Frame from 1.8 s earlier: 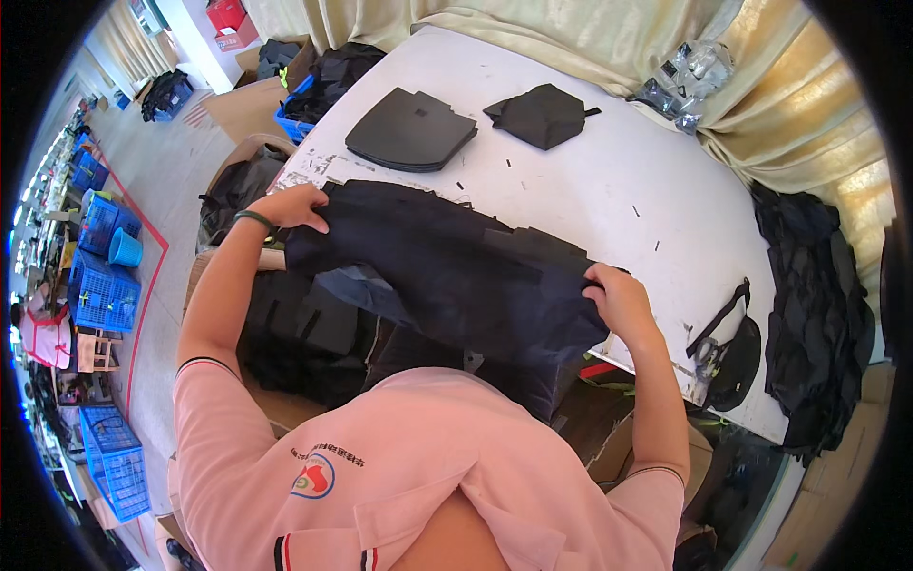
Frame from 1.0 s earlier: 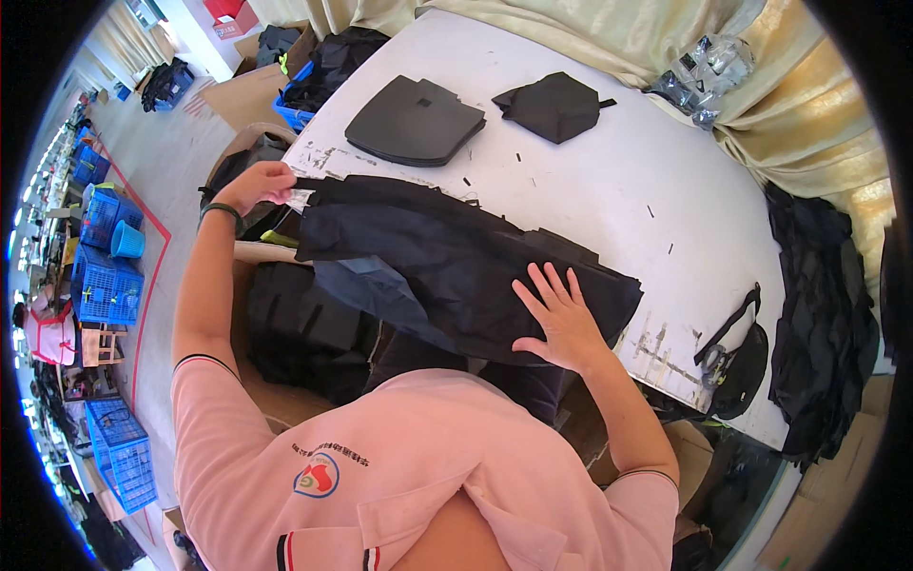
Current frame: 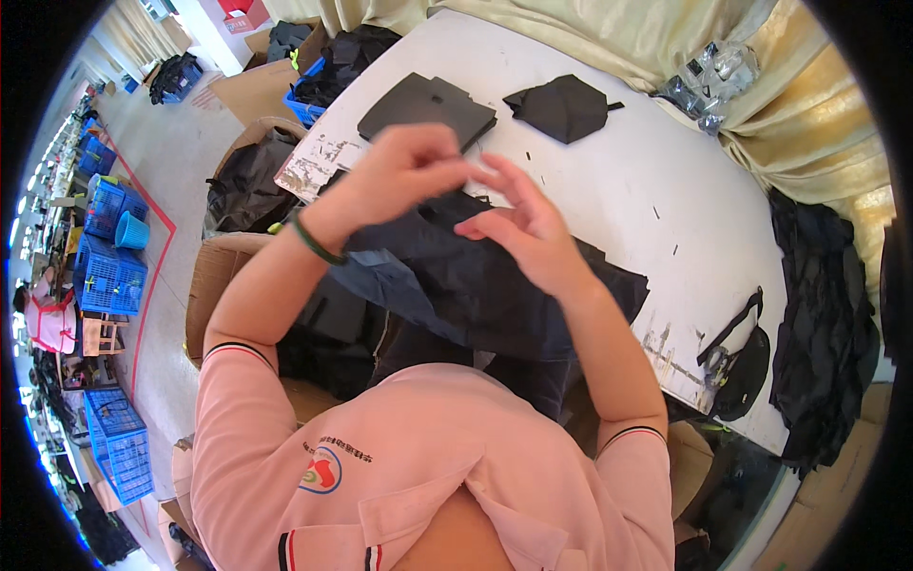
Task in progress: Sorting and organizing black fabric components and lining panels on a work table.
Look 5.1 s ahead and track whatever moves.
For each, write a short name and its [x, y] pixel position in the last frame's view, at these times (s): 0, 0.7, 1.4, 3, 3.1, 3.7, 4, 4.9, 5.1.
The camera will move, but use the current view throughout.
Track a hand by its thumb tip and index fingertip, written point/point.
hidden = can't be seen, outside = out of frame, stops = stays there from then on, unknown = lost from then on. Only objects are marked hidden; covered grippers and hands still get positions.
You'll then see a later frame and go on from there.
black fabric piece with strap: [468, 274] [460, 257] [435, 282] stops
dark gray slotted lining panel: [427, 108] [424, 107] [499, 218] [535, 302] [537, 302] [542, 299] [550, 303] [539, 312] [539, 312]
black fabric piece with strap: [562, 108] [562, 108] [562, 108] [562, 108] [562, 108] [562, 108] [562, 108] [568, 137] [573, 158]
left hand: [471, 170]/[450, 180] [417, 145]/[422, 128] [415, 272]/[447, 235] [531, 265]/[553, 245] [531, 271]/[553, 254] [541, 267]/[570, 232] [503, 344]/[548, 297] [508, 132]/[490, 92] [484, 107]/[494, 84]
right hand: [486, 210]/[479, 178] [499, 215]/[493, 217] [517, 177]/[520, 178] [567, 285]/[569, 240] [568, 286]/[571, 241] [574, 277]/[582, 238] [575, 206]/[581, 184] [599, 83]/[579, 60] [610, 93]/[588, 71]

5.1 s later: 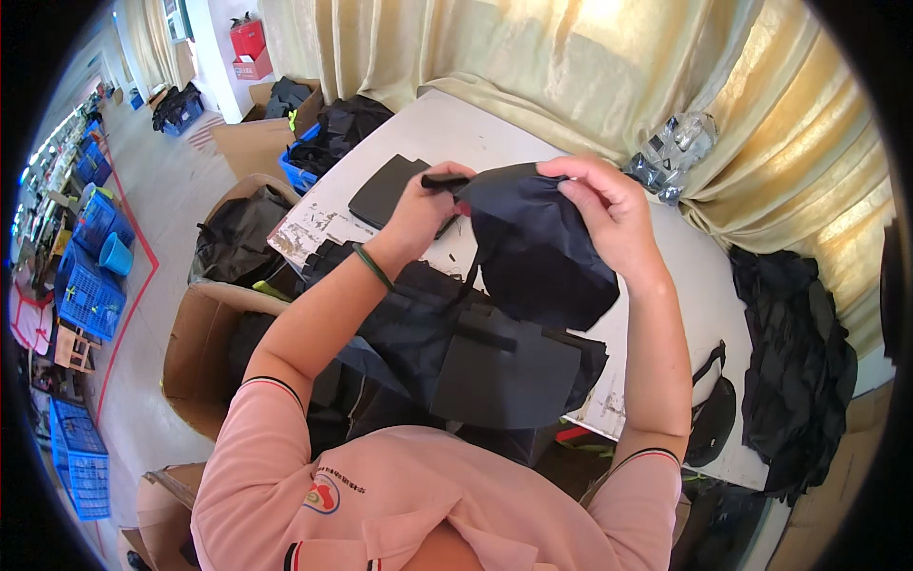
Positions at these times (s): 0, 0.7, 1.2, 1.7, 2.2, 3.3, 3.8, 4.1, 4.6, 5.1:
black fabric piece with strap: [539, 240] [517, 285] [533, 301] [490, 301] [466, 292] [406, 353] [434, 344] [442, 338] [426, 334] [415, 340]
left hand: [465, 195]/[475, 175] [505, 258]/[552, 251] [510, 280]/[538, 216] [532, 230]/[526, 212] [503, 226]/[493, 211] [287, 281]/[292, 268] [315, 283]/[307, 271] [328, 281]/[325, 268] [310, 238]/[302, 239] [421, 206]/[409, 204]
right hand: [569, 186]/[552, 169] [533, 156]/[518, 124] [573, 213]/[537, 185] [524, 246]/[543, 205] [557, 221]/[581, 167] [561, 440]/[539, 419] [567, 364]/[563, 349] [501, 390]/[499, 348] [500, 398]/[492, 344] [458, 283]/[453, 278]

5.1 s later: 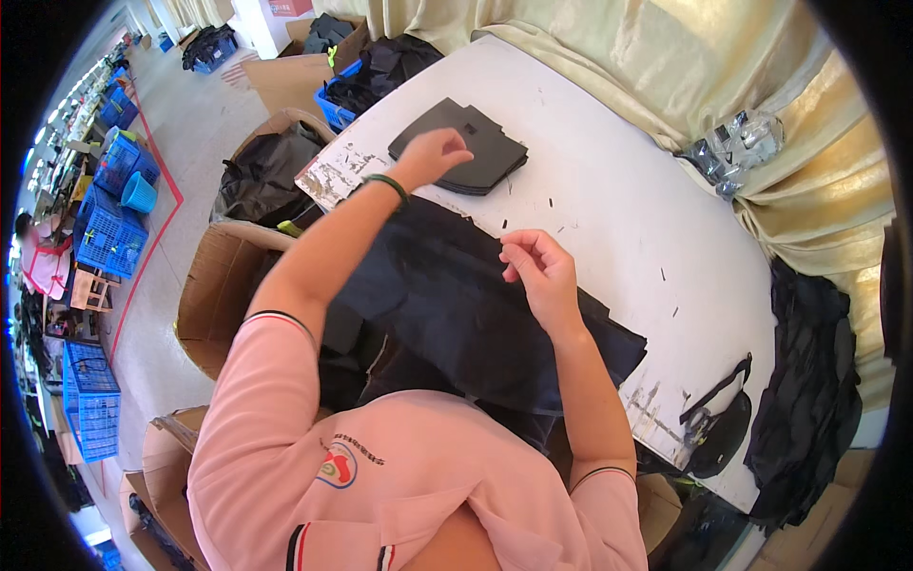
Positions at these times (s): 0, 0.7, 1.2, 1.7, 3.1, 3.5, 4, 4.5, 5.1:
black fabric piece with strap: [459, 303] [459, 303] [445, 298] [449, 293] [435, 281] stops
dark gray slotted lining panel: [468, 146] [468, 146] [468, 146] [455, 138] [484, 275] [537, 341] [547, 345] [544, 349] [557, 343]
left hand: [475, 157]/[463, 152] [404, 281]/[412, 266] [468, 197]/[473, 168] [456, 177]/[466, 159] [499, 227]/[512, 218] [294, 126]/[297, 127] [526, 287]/[540, 263] [548, 329]/[565, 324] [496, 394]/[560, 357]
right hand: [510, 250]/[504, 243] [496, 280]/[490, 273] [481, 261]/[484, 256] [478, 249]/[478, 244] [541, 272]/[517, 240] [577, 321]/[572, 288] [582, 338]/[588, 298] [581, 343]/[595, 303] [623, 337]/[653, 315]

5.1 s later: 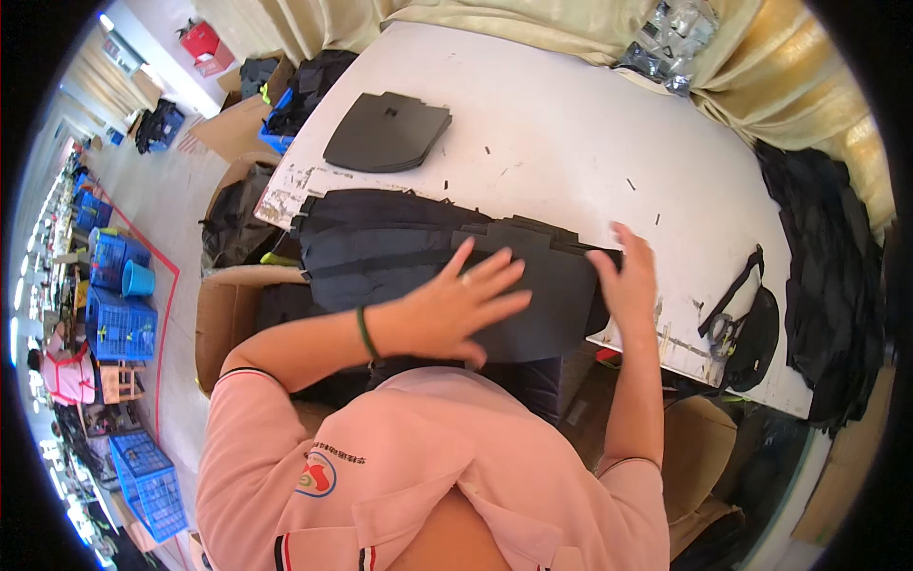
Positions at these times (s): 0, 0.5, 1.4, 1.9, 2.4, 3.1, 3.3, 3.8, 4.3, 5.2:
black fabric piece with strap: [392, 257] [392, 257] [392, 257] [392, 257] [393, 274] [419, 277] [381, 303] hidden hidden hidden
dark gray slotted lining panel: [528, 290] [528, 290] [528, 290] [528, 290] [519, 280] [542, 281] [493, 276] [341, 329] [375, 337] [347, 350]
stack of black fabric pieces and panels: [456, 267] [429, 272] [422, 274] [423, 284] [424, 274] [457, 274] [433, 288] [333, 348] [371, 355] [341, 379]
left hand: [476, 353]/[526, 296] [471, 343]/[521, 317] [482, 350]/[517, 316] [388, 265]/[390, 194] [378, 268]/[378, 194] [416, 263]/[409, 226] [379, 287]/[369, 267] [352, 378]/[344, 380] [391, 399]/[384, 398] [246, 429]/[245, 427]
right hand: [597, 259]/[622, 226] [624, 261]/[613, 254] [597, 277]/[603, 253] [587, 278]/[591, 248] [592, 268]/[603, 240] [604, 269]/[614, 239] [556, 250]/[573, 208] [336, 305]/[306, 270] [373, 318]/[351, 287] [392, 303]/[385, 295]

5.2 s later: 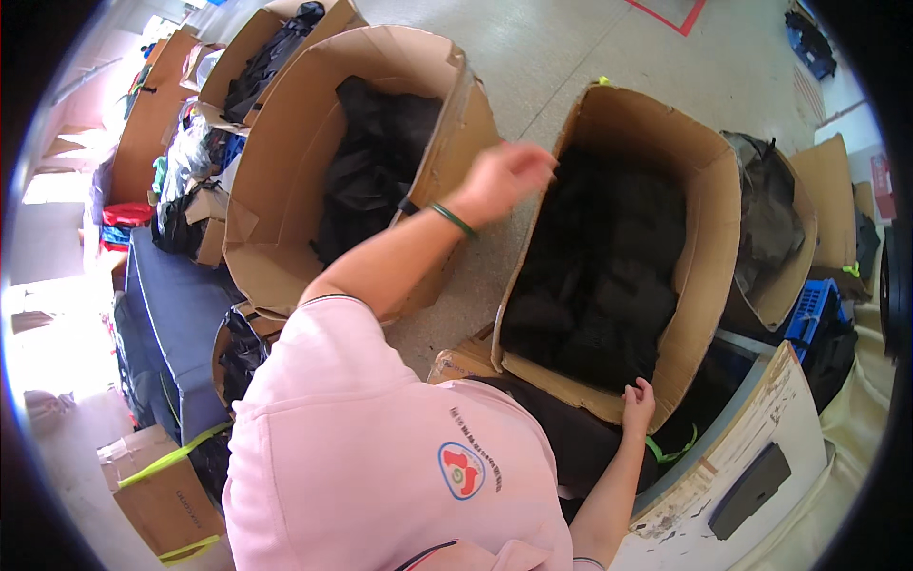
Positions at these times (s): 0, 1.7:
bundle of black fabric pieces: [374, 157] [368, 180]
left hand: [539, 177]/[540, 169] [307, 181]/[304, 181]
right hand: [628, 389]/[638, 378] [599, 402]/[609, 392]

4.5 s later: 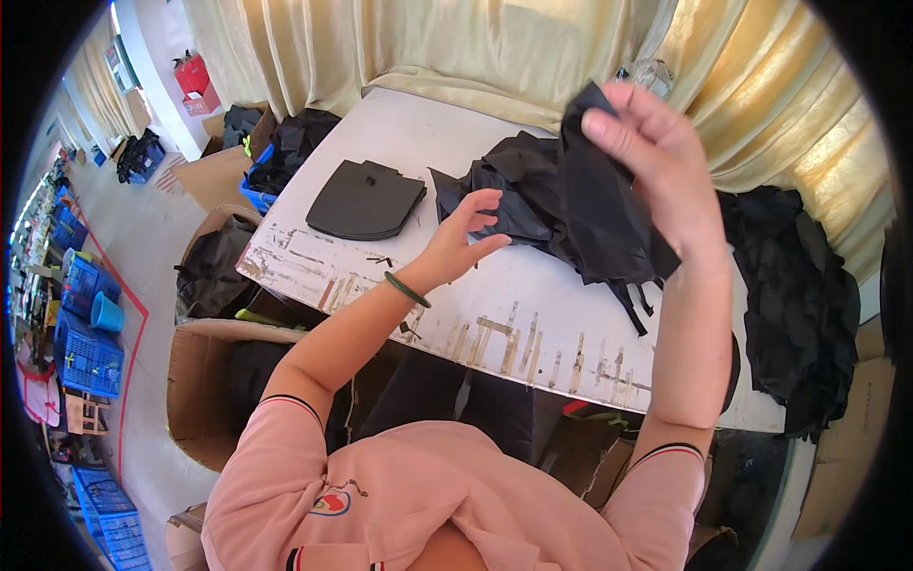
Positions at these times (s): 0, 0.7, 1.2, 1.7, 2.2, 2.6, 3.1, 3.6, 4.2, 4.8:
bundle of black fabric pieces: [535, 197] [535, 197] [535, 197] [535, 197] [535, 197] [538, 223] [559, 252] stops
black fabric piece with strap: [602, 193] [419, 282] [429, 338] [421, 360] [376, 268] [318, 217] [409, 205] [469, 252] [426, 307] [445, 314]
left hand: [507, 251]/[492, 190] [368, 306]/[380, 297] [414, 271]/[408, 268] [440, 336]/[443, 316] [362, 250]/[358, 231] [257, 200]/[246, 193] [361, 208]/[349, 179] [398, 263]/[393, 215] [321, 288]/[328, 275] [349, 276]/[340, 269]
right hand: [587, 122]/[579, 111] [514, 273]/[514, 253] [471, 351]/[472, 345] [480, 338]/[470, 316] [450, 351]/[447, 318] [554, 330]/[558, 292] [439, 298]/[470, 204] [487, 216]/[493, 200] [521, 409]/[520, 394] [557, 294]/[558, 289]

